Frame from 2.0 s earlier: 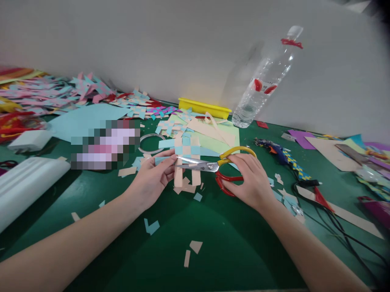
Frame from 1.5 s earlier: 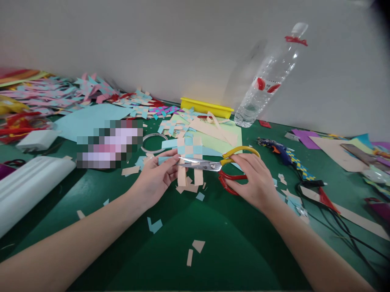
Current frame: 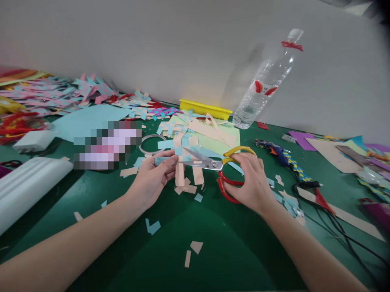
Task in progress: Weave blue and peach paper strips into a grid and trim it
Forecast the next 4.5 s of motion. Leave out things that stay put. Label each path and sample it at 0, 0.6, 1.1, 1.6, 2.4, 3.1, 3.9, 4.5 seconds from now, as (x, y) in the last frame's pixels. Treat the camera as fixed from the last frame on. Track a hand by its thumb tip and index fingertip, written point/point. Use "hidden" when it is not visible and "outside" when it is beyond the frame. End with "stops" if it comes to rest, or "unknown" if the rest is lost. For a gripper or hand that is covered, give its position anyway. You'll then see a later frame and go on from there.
scissors with red and yellow handles: (220, 165) (217, 169) (218, 168) (218, 167) (219, 167) (219, 166) (220, 166) (250, 154)
right hand: (226, 178)/(230, 158) (225, 178)/(228, 161) (229, 175)/(229, 160) (228, 176)/(229, 160) (229, 174)/(230, 160) (229, 173)/(230, 160) (230, 173)/(229, 160) (244, 160)/(246, 145)

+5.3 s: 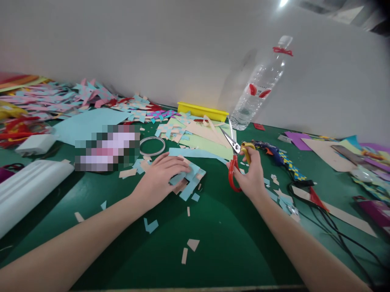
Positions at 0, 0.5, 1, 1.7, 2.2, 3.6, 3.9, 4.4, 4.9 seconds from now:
scissors with red and yellow handles: (237, 150) (234, 151) (228, 153) (228, 154) (229, 155) (214, 175) (215, 176) (216, 174) (233, 151)
woven blue and peach paper grid: (190, 176) (194, 181) (192, 180) (190, 178) (188, 176) (185, 173) (185, 173) (185, 172) (187, 166)
left hand: (184, 180)/(193, 174) (184, 175)/(194, 164) (190, 176)/(195, 166) (185, 171)/(188, 160) (184, 165)/(183, 159) (181, 160)/(180, 158) (180, 161)/(179, 158) (180, 160)/(179, 158) (179, 158)/(178, 154)
right hand: (230, 164)/(242, 148) (228, 165)/(240, 149) (225, 165)/(236, 150) (225, 167)/(234, 152) (225, 169)/(235, 151) (223, 184)/(219, 168) (224, 183)/(218, 169) (224, 181)/(221, 168) (226, 166)/(231, 158)

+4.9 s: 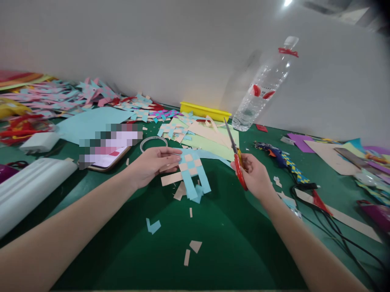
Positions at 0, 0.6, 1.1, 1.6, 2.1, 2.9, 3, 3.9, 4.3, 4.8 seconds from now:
scissors with red and yellow handles: (236, 152) (214, 153) (229, 152) (243, 152) (237, 155) (226, 165) stops
woven blue and peach paper grid: (190, 167) (196, 175) (207, 167) (206, 161) (201, 164) (190, 153) (193, 153) (193, 157) stops
left hand: (182, 158)/(181, 154) (186, 165)/(188, 159) (180, 155)/(186, 154) (197, 167)/(198, 166) (195, 161)/(194, 164) (182, 160)/(186, 160) (184, 162)/(188, 162) stops
right hand: (229, 167)/(234, 159) (204, 170)/(209, 163) (219, 164)/(221, 163) (222, 161)/(230, 161) (214, 168)/(225, 165) (232, 168)/(236, 159) (233, 167)/(237, 159) stops

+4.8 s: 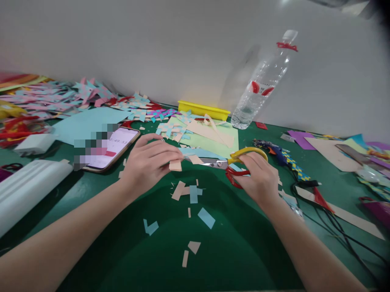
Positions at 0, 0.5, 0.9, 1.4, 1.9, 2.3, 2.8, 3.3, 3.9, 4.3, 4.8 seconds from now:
scissors with red and yellow handles: (226, 164) (227, 164) (226, 162) (225, 164) (225, 164) (225, 164) (226, 164) (226, 164) (234, 155) (230, 155) (219, 169)
woven blue and peach paper grid: (190, 157) (189, 152) (188, 151) (190, 153) (192, 153) (192, 153) (192, 153) (192, 154) (181, 151) (181, 153) (187, 156)
left hand: (181, 162)/(183, 160) (177, 156)/(180, 157) (178, 157)/(180, 158) (179, 160)/(182, 161) (181, 161)/(184, 161) (180, 160)/(184, 160) (181, 159)/(185, 160) (180, 160)/(185, 160) (177, 148)/(177, 150) (176, 148)/(174, 151) (179, 152)/(179, 153)
right hand: (233, 165)/(238, 159) (234, 165)/(239, 160) (230, 167)/(236, 157) (231, 168)/(234, 158) (234, 168)/(236, 159) (235, 167)/(237, 158) (236, 166)/(238, 158) (236, 166)/(238, 159) (234, 163)/(242, 157) (223, 170)/(235, 157) (222, 175)/(230, 161)

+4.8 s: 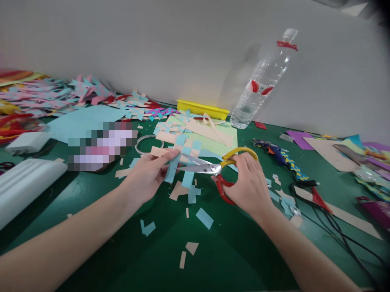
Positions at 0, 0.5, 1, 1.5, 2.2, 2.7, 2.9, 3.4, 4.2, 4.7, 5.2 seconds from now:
scissors with red and yellow handles: (218, 169) (219, 168) (219, 168) (219, 167) (220, 168) (218, 169) (218, 169) (220, 168) (235, 152) (218, 170) (218, 170)
woven blue and peach paper grid: (185, 155) (188, 151) (190, 151) (189, 151) (190, 152) (191, 154) (191, 154) (191, 153) (189, 151) (194, 153) (194, 152)
right hand: (220, 175)/(228, 160) (226, 174)/(230, 161) (226, 173)/(231, 161) (227, 172)/(232, 161) (229, 170)/(233, 162) (225, 173)/(231, 164) (225, 173)/(230, 163) (227, 171)/(232, 162) (231, 161)/(241, 154) (221, 176)/(230, 161) (225, 175)/(231, 161)

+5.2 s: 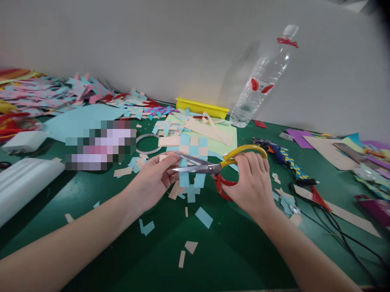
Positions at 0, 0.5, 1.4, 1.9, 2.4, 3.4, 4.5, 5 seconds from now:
scissors with red and yellow handles: (218, 169) (218, 168) (218, 168) (218, 169) (218, 169) (223, 165) (229, 151) (233, 154)
woven blue and peach paper grid: (193, 151) (193, 152) (193, 152) (193, 152) (193, 154) (191, 153) (194, 156) (202, 175)
left hand: (179, 155)/(180, 155) (180, 157)/(179, 158) (179, 157)/(183, 156) (178, 159)/(183, 156) (179, 158)/(182, 156) (181, 156)/(180, 155) (183, 156)/(180, 160) (195, 170)/(190, 176)
right hand: (224, 174)/(230, 160) (228, 172)/(232, 161) (227, 171)/(232, 161) (228, 171)/(232, 162) (226, 169)/(232, 161) (229, 168)/(235, 164) (236, 157)/(241, 149) (210, 180)/(206, 183)

